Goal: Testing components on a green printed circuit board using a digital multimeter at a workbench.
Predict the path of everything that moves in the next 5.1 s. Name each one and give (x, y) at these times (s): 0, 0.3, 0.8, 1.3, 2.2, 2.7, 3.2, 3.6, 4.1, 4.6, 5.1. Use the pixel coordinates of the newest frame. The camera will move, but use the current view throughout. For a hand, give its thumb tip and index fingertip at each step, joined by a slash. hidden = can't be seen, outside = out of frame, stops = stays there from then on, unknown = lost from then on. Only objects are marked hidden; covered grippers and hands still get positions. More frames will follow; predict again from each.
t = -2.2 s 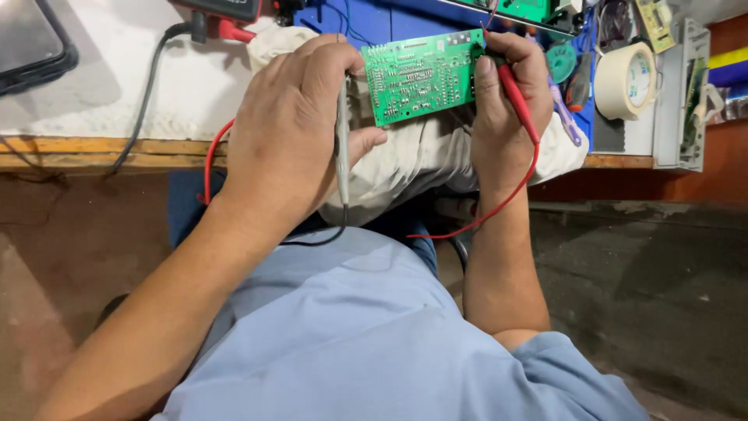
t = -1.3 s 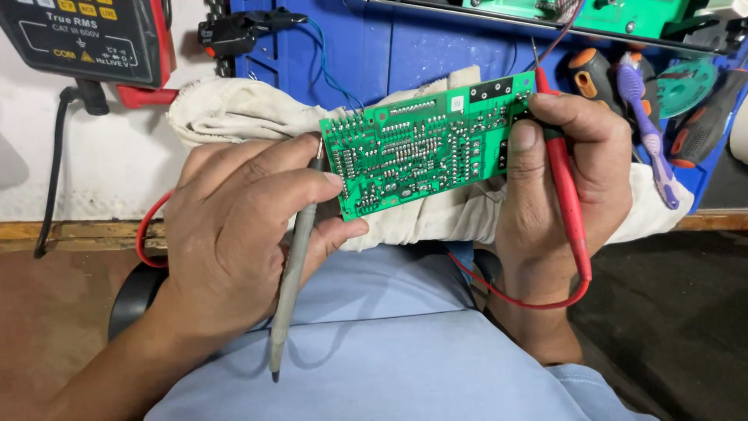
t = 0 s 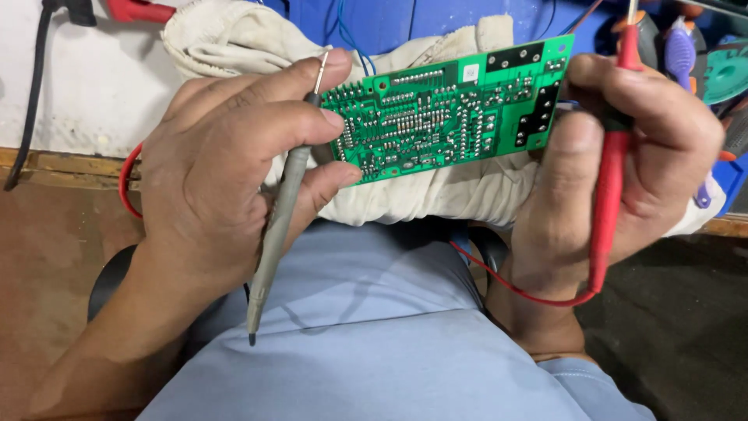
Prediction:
green printed circuit board: (446, 111) (444, 118) (443, 108) (449, 120) (433, 119) (445, 118) (421, 119) stops
red multimeter probe: (612, 164) (536, 238) (492, 245) (561, 224) (535, 227) (556, 231) (525, 239) (525, 241) (527, 244) stops
gray multimeter probe: (282, 210) (284, 221) (297, 214) (276, 240) (251, 226) (202, 209) (239, 240) (256, 247) (254, 255) stops
left hand: (361, 153)/(321, 122) (362, 152)/(333, 127) (378, 128)/(372, 48) (399, 162)/(400, 109) (383, 153)/(382, 103) (396, 185)/(395, 126) (391, 232)/(387, 158) (397, 218)/(392, 143) (399, 221)/(393, 144) (403, 218)/(392, 146) (403, 217)/(387, 149)
right hand: (587, 116)/(629, 84) (508, 230)/(555, 178) (456, 232)/(468, 183) (520, 191)/(536, 149) (482, 189)/(487, 156) (503, 190)/(505, 151) (470, 214)/(468, 171) (466, 213)/(461, 172) (470, 219)/(460, 180) (472, 224)/(460, 180) (474, 224)/(466, 181)

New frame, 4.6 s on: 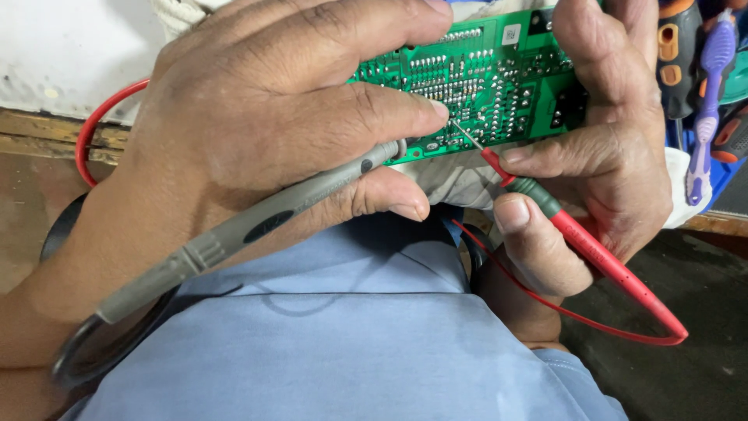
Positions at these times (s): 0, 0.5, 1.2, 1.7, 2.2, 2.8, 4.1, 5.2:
green printed circuit board: (470, 85) (468, 85) (470, 85) (468, 82) (469, 78) (465, 74) (470, 79) (490, 109)
red multimeter probe: (577, 236) (581, 236) (586, 236) (589, 237) (592, 233) (598, 239) (593, 245) (606, 279)
gray multimeter probe: (263, 227) (258, 228) (258, 228) (285, 231) (290, 217) (280, 210) (296, 207) (252, 232)
left hand: (431, 197)/(435, 111) (434, 196)/(429, 114) (435, 196)/(428, 113) (436, 155)/(430, 18) (445, 199)/(436, 119) (437, 201)/(436, 115) (441, 212)/(438, 114) (409, 196)/(412, 50)
right hand: (516, 209)/(502, 159) (519, 209)/(509, 161) (522, 210)/(512, 161) (524, 204)/(509, 152) (529, 198)/(518, 149) (525, 205)/(508, 152) (523, 206)/(501, 170) (539, 228)/(523, 191)

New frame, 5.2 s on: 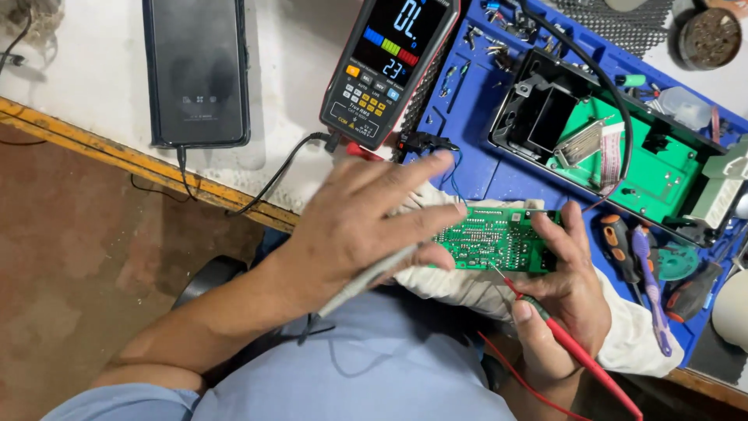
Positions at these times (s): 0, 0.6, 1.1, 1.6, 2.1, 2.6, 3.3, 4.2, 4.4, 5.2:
green printed circuit board: (493, 239) (494, 241) (498, 242) (497, 241) (498, 241) (499, 241) (498, 240) (484, 233) (491, 235) (480, 229)
red multimeter probe: (566, 341) (570, 344) (575, 345) (576, 345) (575, 345) (576, 343) (577, 343) (563, 328) (565, 333) (556, 326)
gray multimeter probe: (372, 276) (332, 207) (322, 201) (338, 201) (330, 203) (335, 198) (331, 202) (304, 231) (392, 303) (393, 292)
left hand: (453, 267)/(459, 207) (398, 182)/(367, 150) (395, 170)/(364, 145) (407, 175)/(358, 150) (405, 175)/(360, 148) (406, 164)/(359, 149) (406, 172)/(367, 139) (398, 218)/(390, 163) (468, 276)/(474, 237) (470, 270)/(463, 251)
right hand: (522, 304)/(514, 287) (522, 304)/(515, 289) (527, 306)/(524, 294) (527, 304)/(522, 294) (527, 306)/(525, 294) (529, 305)/(524, 292) (527, 304)/(523, 289) (515, 295)/(508, 278) (517, 300)/(508, 282) (511, 296)/(501, 276)

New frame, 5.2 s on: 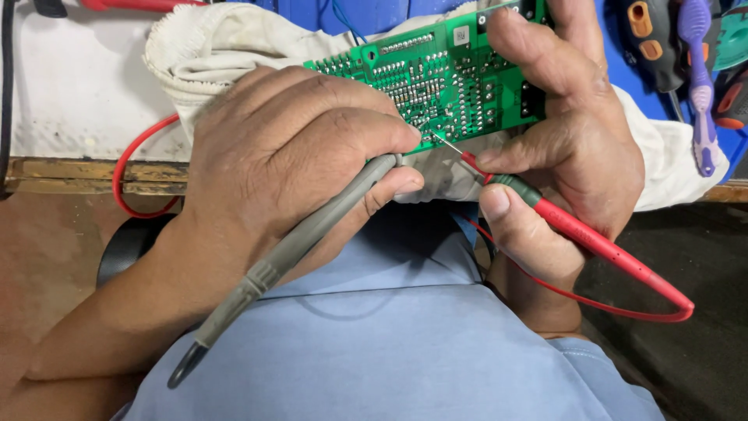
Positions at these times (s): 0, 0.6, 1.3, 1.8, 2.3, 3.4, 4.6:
green printed circuit board: (430, 89) (426, 97) (432, 104) (422, 107) (420, 93) (416, 93) (426, 106)
red multimeter probe: (566, 225) (565, 232) (573, 252) (561, 244) (551, 230) (558, 228) (561, 236)
gray multimeter probe: (306, 236) (310, 229) (334, 213) (312, 229) (292, 227) (284, 234) (322, 218)
left hand: (420, 169)/(407, 137) (423, 171)/(403, 145) (425, 186)/(409, 155) (423, 185)/(401, 159) (411, 170)/(395, 146) (405, 165)/(390, 138) (409, 179)/(393, 155)
right hand: (492, 193)/(476, 159) (486, 196)/(475, 168) (484, 202)/(485, 180) (479, 203)/(474, 176) (475, 198)/(453, 160) (487, 200)/(473, 165) (487, 202)/(481, 183)

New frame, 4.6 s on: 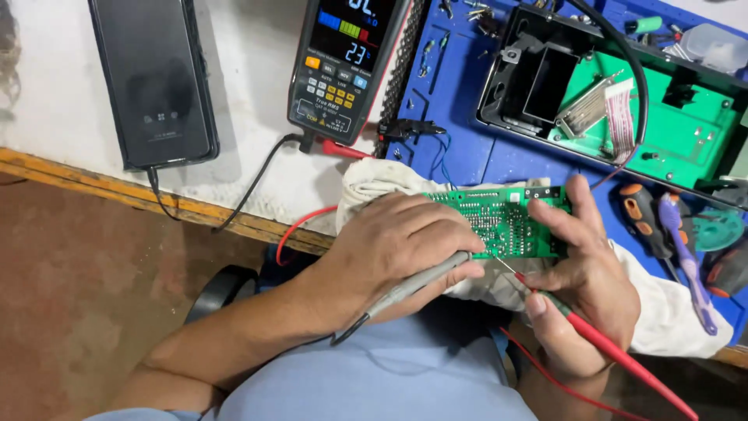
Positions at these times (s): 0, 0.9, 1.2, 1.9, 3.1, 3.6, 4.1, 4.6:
green printed circuit board: (493, 223) (486, 212) (485, 210) (491, 219) (485, 214) (503, 220) (522, 210) (536, 190)
red multimeter probe: (591, 334) (585, 324) (585, 323) (593, 341) (588, 332) (624, 341) (653, 367) (659, 378)
gray multimeter probe: (416, 282) (400, 285) (401, 284) (418, 281) (398, 285) (416, 276) (409, 258) (400, 217)
left hand: (483, 267)/(475, 249) (481, 266)/(476, 245) (481, 264)/(475, 243) (483, 276)/(479, 255) (480, 269)/(475, 248) (459, 247)/(464, 232) (484, 228)/(469, 200) (492, 179)/(467, 178)
right hand: (534, 298)/(529, 284) (526, 289)/(524, 278) (526, 289)/(522, 276) (527, 295)/(524, 286) (524, 294)/(522, 277) (587, 308)/(578, 275) (650, 331)/(612, 282) (665, 355)/(613, 296)

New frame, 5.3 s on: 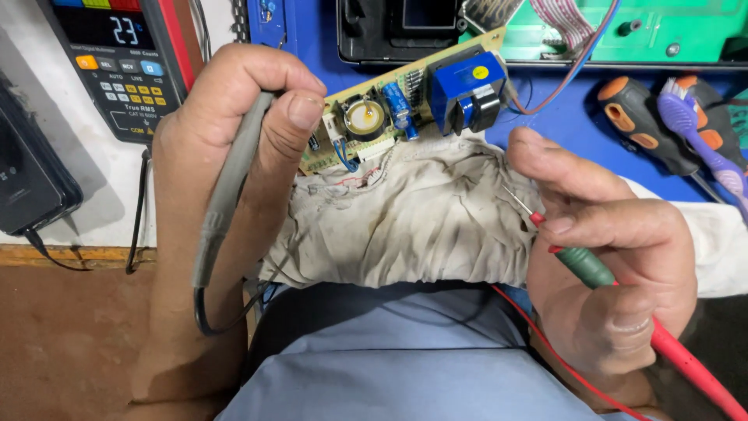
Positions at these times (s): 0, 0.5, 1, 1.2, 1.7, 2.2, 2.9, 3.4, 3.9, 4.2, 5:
green printed circuit board: (397, 105) (394, 112) (389, 114) (386, 114) (387, 116) (398, 109) (381, 123) (381, 123) (381, 123) (388, 120) (377, 128)
red multimeter probe: (640, 318) (631, 311) (628, 313) (626, 313) (623, 312) (595, 311) (479, 262) (606, 125) (604, 86) (596, 85) (583, 85)
gray multimeter probe: (229, 185) (227, 187) (218, 184) (216, 184) (213, 183) (249, 194) (191, 146) (333, 312) (352, 253) (355, 250) (344, 255)
left hand: (310, 94)/(313, 105) (308, 91)/(311, 109) (302, 87)/(305, 112) (302, 88)/(304, 109) (300, 82)/(302, 105) (321, 98)/(307, 74) (366, 115)/(354, 71) (377, 232)/(380, 223) (386, 174)/(359, 181) (391, 173)/(365, 179) (390, 165)/(364, 177)
right hand: (647, 303)/(562, 226) (635, 297)/(555, 226) (629, 295)/(553, 226) (622, 296)/(548, 228) (622, 295)/(553, 225) (647, 366)/(526, 207) (425, 214)/(446, 167) (567, 130)/(596, 78) (530, 90)/(545, 45) (518, 93)/(527, 55) (466, 103)/(463, 77)

